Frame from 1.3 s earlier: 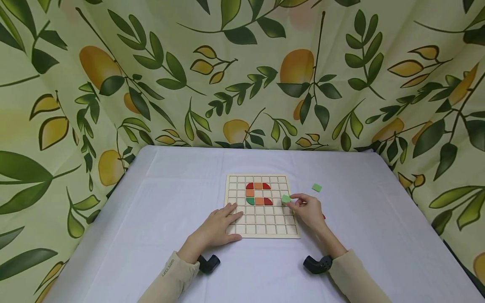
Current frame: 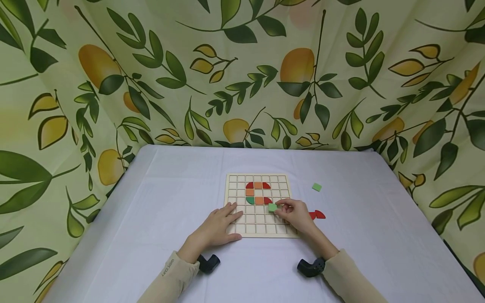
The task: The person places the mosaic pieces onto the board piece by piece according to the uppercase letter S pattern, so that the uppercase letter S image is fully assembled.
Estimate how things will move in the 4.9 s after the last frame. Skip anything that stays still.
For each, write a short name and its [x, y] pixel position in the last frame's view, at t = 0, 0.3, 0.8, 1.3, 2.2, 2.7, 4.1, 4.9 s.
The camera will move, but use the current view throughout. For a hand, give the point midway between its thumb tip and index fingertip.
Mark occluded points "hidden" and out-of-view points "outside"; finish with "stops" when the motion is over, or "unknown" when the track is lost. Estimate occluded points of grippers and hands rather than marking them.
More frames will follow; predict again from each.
right hand: [278, 210] [276, 211] [275, 212] [274, 212] [274, 211] [276, 213] [289, 214] [301, 213]

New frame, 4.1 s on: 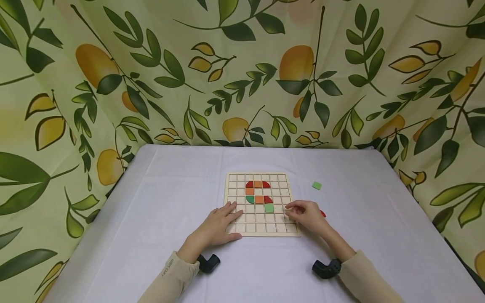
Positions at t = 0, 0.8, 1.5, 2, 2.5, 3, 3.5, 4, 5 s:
red quarter-circle tile: [323, 214] [323, 214] [323, 214] [323, 214] [323, 214] [320, 212] [320, 212] [316, 209] [302, 208]
right hand: [289, 213] [301, 211] [313, 212] [319, 213] [322, 214] [322, 215] [322, 215] [319, 213] [303, 213]

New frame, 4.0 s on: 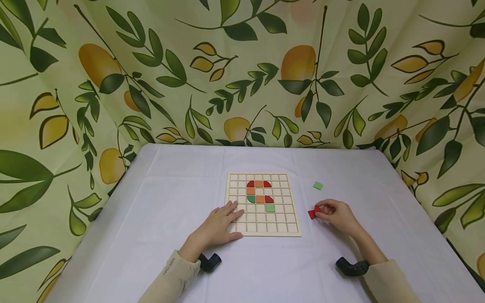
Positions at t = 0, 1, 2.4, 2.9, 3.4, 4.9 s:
red quarter-circle tile: [318, 209] [303, 208] [291, 212] [288, 214] [284, 214] [277, 217]
right hand: [321, 213] [304, 213] [292, 216] [288, 217] [284, 218] [278, 220]

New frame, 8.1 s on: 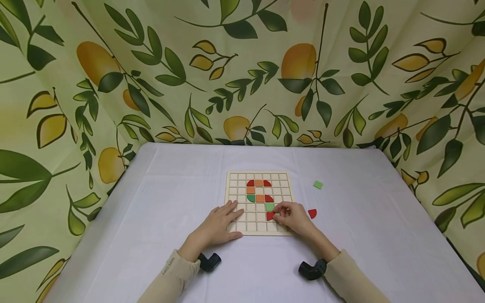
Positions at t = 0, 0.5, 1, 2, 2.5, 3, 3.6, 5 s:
right hand: [276, 217] [279, 215] [291, 208] [314, 197] [322, 193] [327, 191] [327, 187] [319, 191]

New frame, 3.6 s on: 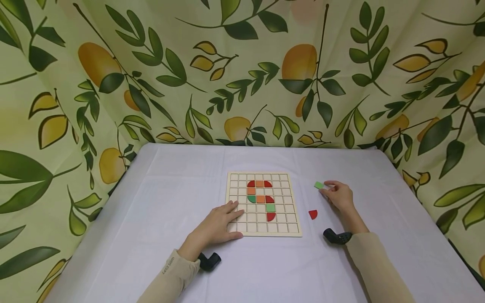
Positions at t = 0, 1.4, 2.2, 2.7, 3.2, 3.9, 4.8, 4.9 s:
light green square tile: [319, 185] [311, 189] [297, 196] [291, 198] [285, 202] [271, 208] [265, 212] [265, 213]
right hand: [328, 188] [320, 191] [305, 199] [298, 202] [291, 205] [277, 212] [271, 218] [270, 218]

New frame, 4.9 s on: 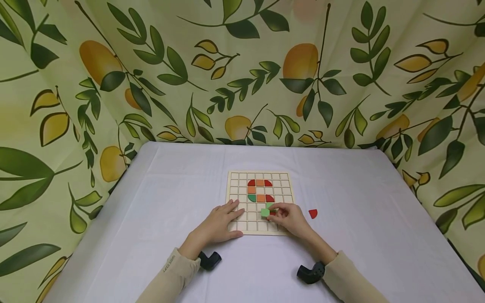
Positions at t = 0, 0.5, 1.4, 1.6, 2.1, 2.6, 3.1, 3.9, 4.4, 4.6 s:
right hand: [271, 218] [268, 219] [267, 219] [267, 219] [267, 219] [268, 219] [275, 219] [293, 218] [304, 216] [307, 217]

